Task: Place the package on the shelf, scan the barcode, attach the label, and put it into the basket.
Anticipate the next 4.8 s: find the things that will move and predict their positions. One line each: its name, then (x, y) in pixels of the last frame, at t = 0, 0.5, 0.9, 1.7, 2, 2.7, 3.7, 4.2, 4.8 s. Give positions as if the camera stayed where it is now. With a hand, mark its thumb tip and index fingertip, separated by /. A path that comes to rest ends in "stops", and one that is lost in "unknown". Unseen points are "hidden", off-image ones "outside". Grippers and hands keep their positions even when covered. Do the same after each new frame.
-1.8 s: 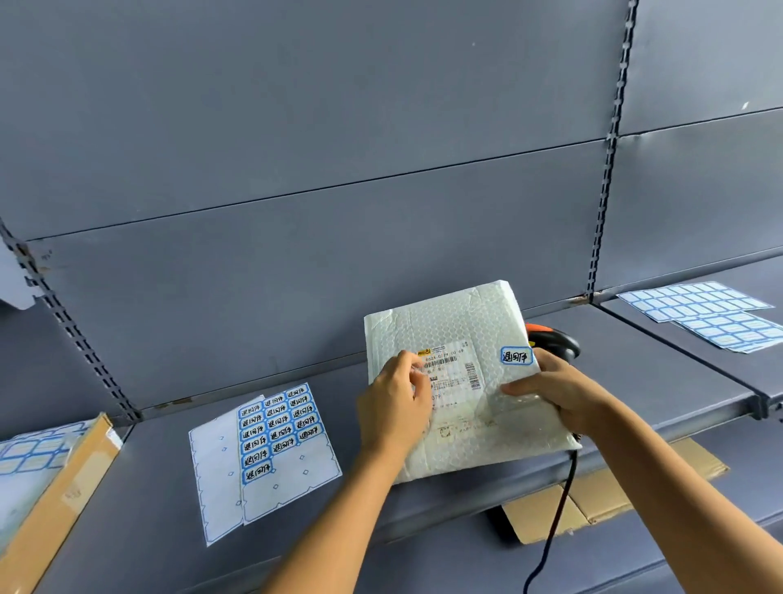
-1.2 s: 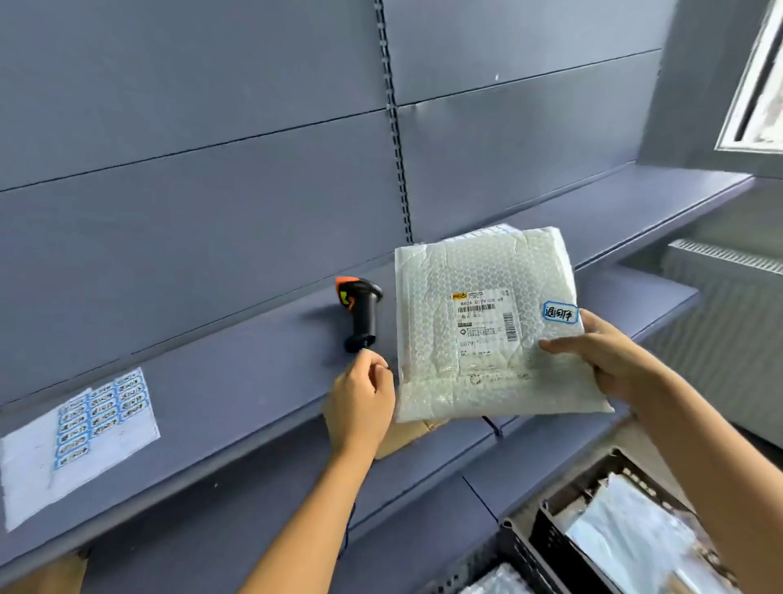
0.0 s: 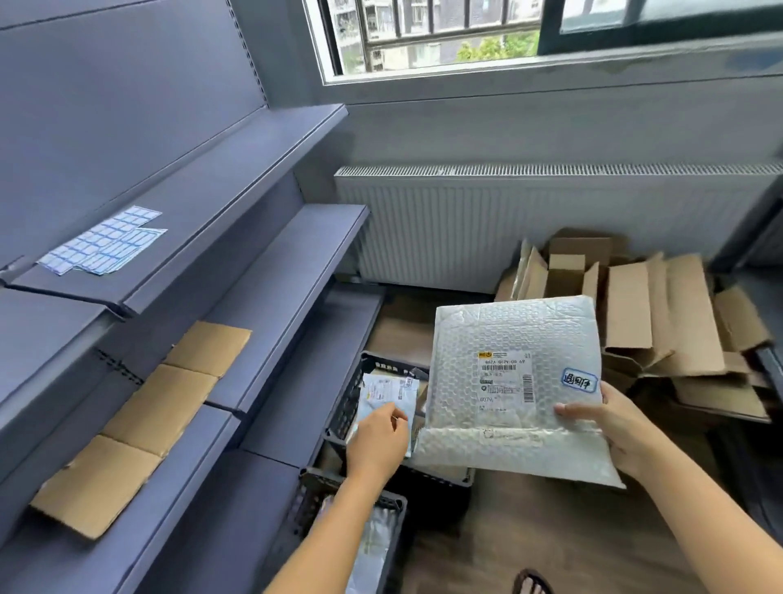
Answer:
white bubble mailer: (516, 389) (499, 319) (440, 280) (357, 342) (405, 360) (427, 403) (428, 412) stops
crinkled silver-white padded package: (369, 545) (369, 545) (369, 545) (369, 545) (369, 545) (369, 545) (369, 545) (350, 547) (333, 559)
left hand: (398, 418)/(404, 423) (449, 335)/(438, 356) (418, 321)/(402, 322) (382, 370)/(366, 380) (418, 372)/(406, 416) (452, 435)/(448, 447) (371, 555)/(369, 561) (359, 587)/outside (339, 577)/(334, 587)
right hand: (551, 415)/(551, 384) (530, 328)/(523, 310) (463, 277)/(458, 270) (404, 294)/(400, 293) (441, 325)/(441, 321) (453, 391)/(452, 389) (381, 478)/(378, 478) (373, 542)/(370, 545) (370, 526)/(369, 531)

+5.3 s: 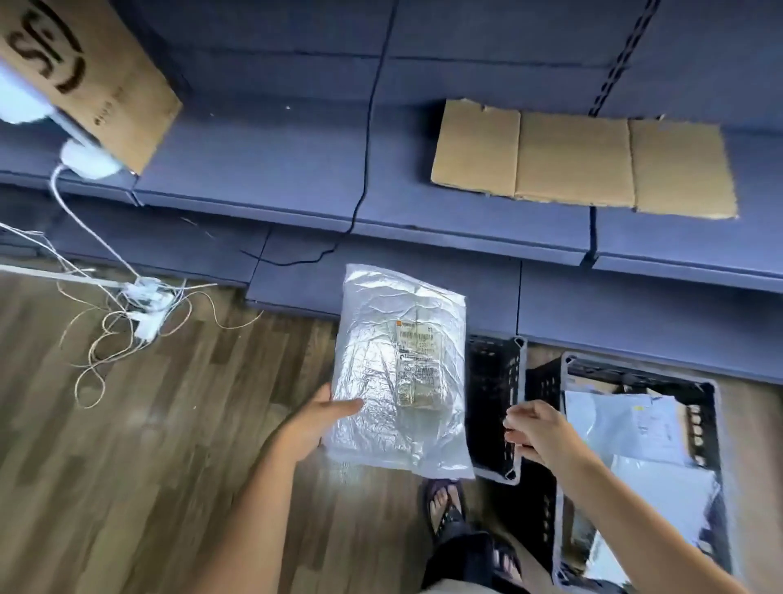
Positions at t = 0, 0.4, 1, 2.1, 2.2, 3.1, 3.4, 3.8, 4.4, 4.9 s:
crinkled silver-white padded package: (401, 370) (436, 322) (293, 140) outside outside outside outside outside outside outside
left hand: (373, 392)/(338, 378) (372, 436)/(338, 357) (90, 264)/(101, 214) outside outside outside outside outside outside outside
right hand: (507, 415)/(505, 413) (562, 384)/(559, 373) (432, 245)/(411, 181) outside outside outside outside outside outside outside

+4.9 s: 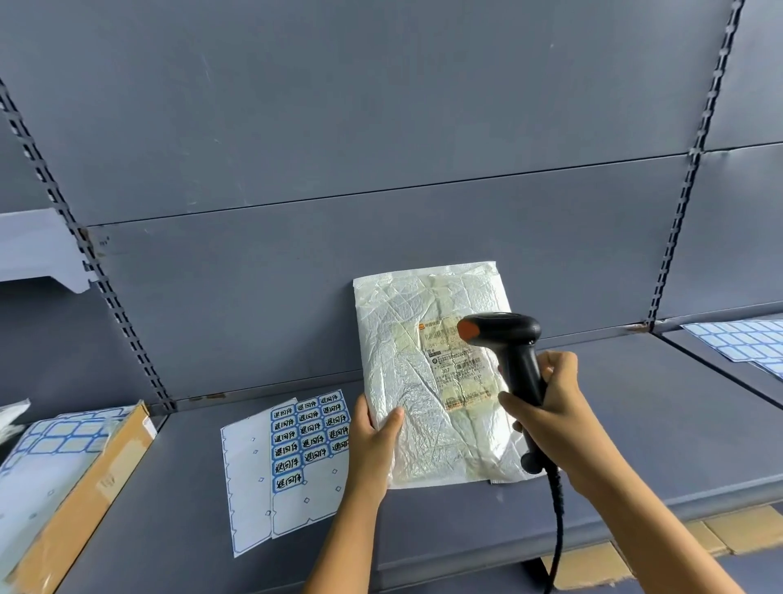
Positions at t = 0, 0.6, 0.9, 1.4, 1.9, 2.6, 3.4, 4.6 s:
crinkled silver-white padded package: (438, 375) (447, 375) (446, 375) (452, 375) (473, 445) stops
black and orange barcode scanner: (516, 363) (608, 395) (581, 397) (553, 371) stops
sheet of blue-bordered written labels: (308, 461) (308, 461) (308, 461) (308, 461) (293, 443) (306, 449) (316, 459) (289, 452)
small blue-bordered label sticker: (289, 480) (289, 480) (289, 480) (289, 480) (289, 480) (289, 480) (289, 480) (270, 462)
left hand: (402, 408)/(389, 389) (401, 405)/(364, 387) (401, 404)/(366, 386) (406, 411)/(393, 396) (325, 461)/(330, 457) (299, 477)/(270, 438) (284, 480)/(269, 454) (280, 479)/(259, 448)
right hand: (503, 391)/(528, 372) (595, 400)/(596, 407) (574, 403)/(575, 408) (518, 375)/(532, 371) (514, 420)/(524, 405) (321, 455)/(335, 441) (313, 462)/(311, 439) (275, 473)/(275, 464)

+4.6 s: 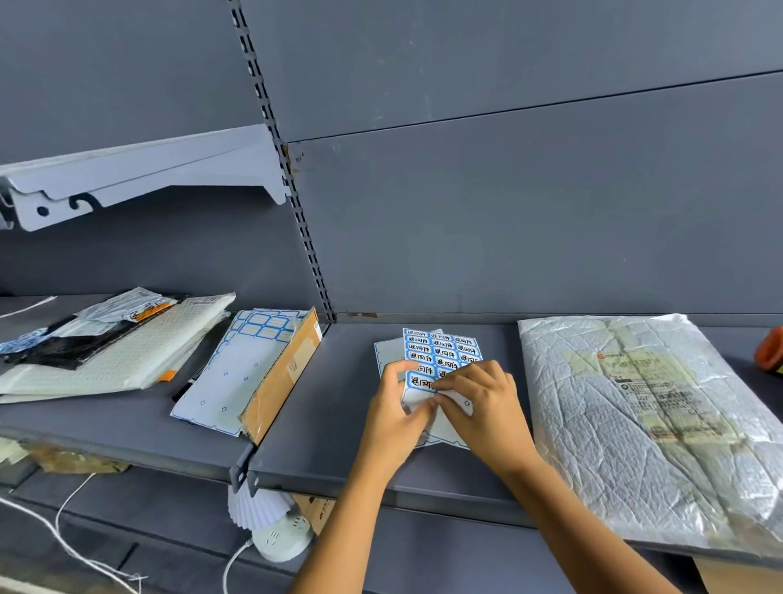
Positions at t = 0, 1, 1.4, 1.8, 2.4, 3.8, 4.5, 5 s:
sheet of blue-bordered written labels: (440, 377) (446, 379) (452, 381) (456, 389) (449, 393) (450, 415) (452, 398) (448, 400)
small blue-bordered label sticker: (422, 382) (426, 388) (427, 390) (427, 389) (429, 386) (426, 391) (535, 340) (752, 393)
left hand: (436, 399)/(420, 366) (442, 404)/(427, 379) (443, 409)/(428, 378) (440, 411)/(431, 373) (444, 411)/(434, 374) (415, 380)/(415, 369) (421, 357)/(420, 355) (670, 397)/(669, 406)
right hand: (435, 393)/(433, 384) (441, 396)/(441, 395) (446, 388)/(444, 392) (447, 384)/(446, 389) (452, 382)/(449, 383) (442, 390)/(439, 392) (558, 341)/(561, 345) outside

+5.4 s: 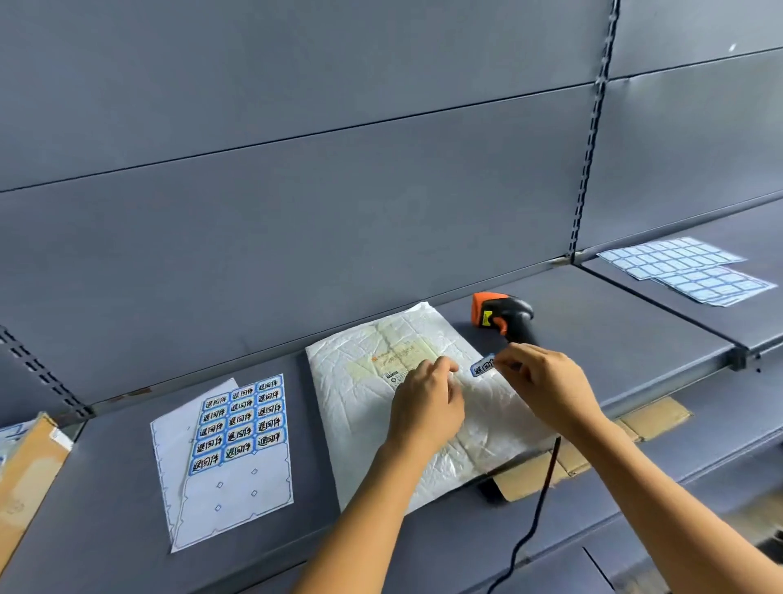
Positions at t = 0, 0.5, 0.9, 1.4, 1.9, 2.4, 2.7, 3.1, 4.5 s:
crinkled silver-white padded package: (416, 404) (416, 404) (416, 404) (416, 404) (420, 403) (422, 404) (431, 409) (441, 437) hidden
small blue-bordered label sticker: (483, 365) (485, 371) (489, 372) (483, 373) (479, 361) (486, 363) (489, 367) (516, 405) hidden
left hand: (452, 380)/(458, 363) (476, 387)/(478, 363) (480, 389)/(485, 360) (442, 373)/(441, 349) (387, 371)/(388, 353) (389, 371)/(389, 354) (388, 378)/(393, 360) (393, 401)/(404, 384) outside
right hand: (500, 365)/(496, 365) (502, 367)/(501, 375) (503, 361)/(505, 365) (463, 390)/(494, 376) (460, 383)/(486, 390) (476, 384)/(485, 386) (478, 367)/(486, 382) (492, 430)/(495, 408) unknown

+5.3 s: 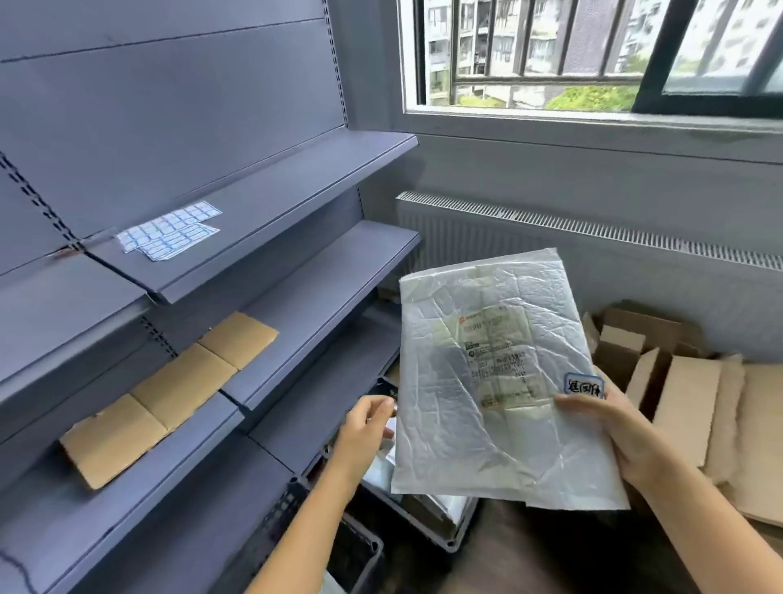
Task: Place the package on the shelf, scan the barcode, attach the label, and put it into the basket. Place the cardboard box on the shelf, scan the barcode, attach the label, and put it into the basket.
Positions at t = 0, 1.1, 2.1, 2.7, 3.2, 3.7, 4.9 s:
crinkled silver-white padded package: (499, 382) (367, 327) (395, 455) (397, 443) stops
small blue-bordered label sticker: (584, 386) (408, 294) (413, 417) (410, 416) (410, 416) hidden hidden
left hand: (388, 398)/(397, 403) (348, 360)/(332, 355) (390, 477)/(380, 488) (376, 486)/(370, 489) (311, 588)/(301, 593) outside outside
right hand: (555, 406)/(546, 363) (403, 278)/(408, 294) (404, 418)/(408, 415) (395, 439)/(397, 437) (326, 537)/(325, 537) outside outside

